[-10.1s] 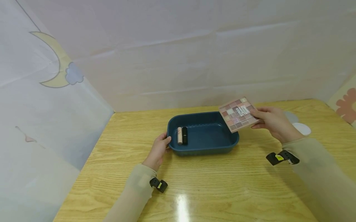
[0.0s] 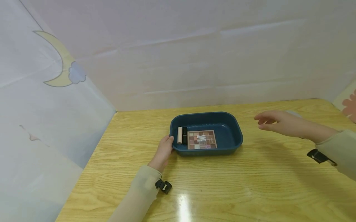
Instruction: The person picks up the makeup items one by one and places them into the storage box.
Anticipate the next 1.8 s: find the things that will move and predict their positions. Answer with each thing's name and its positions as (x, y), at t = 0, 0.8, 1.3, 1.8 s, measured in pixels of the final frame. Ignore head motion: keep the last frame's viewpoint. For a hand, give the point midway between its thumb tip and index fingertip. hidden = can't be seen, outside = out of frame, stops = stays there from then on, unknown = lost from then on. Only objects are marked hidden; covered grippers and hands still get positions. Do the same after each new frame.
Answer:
right hand: (261, 122) (276, 127) (281, 128) (288, 127)

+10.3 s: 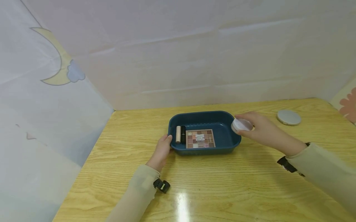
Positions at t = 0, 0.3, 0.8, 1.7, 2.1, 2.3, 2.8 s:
small round white compact: (242, 126) (236, 128) (230, 131) (224, 133) (222, 134) (221, 134) hidden
right hand: (240, 125) (234, 128) (228, 131) (224, 135) stops

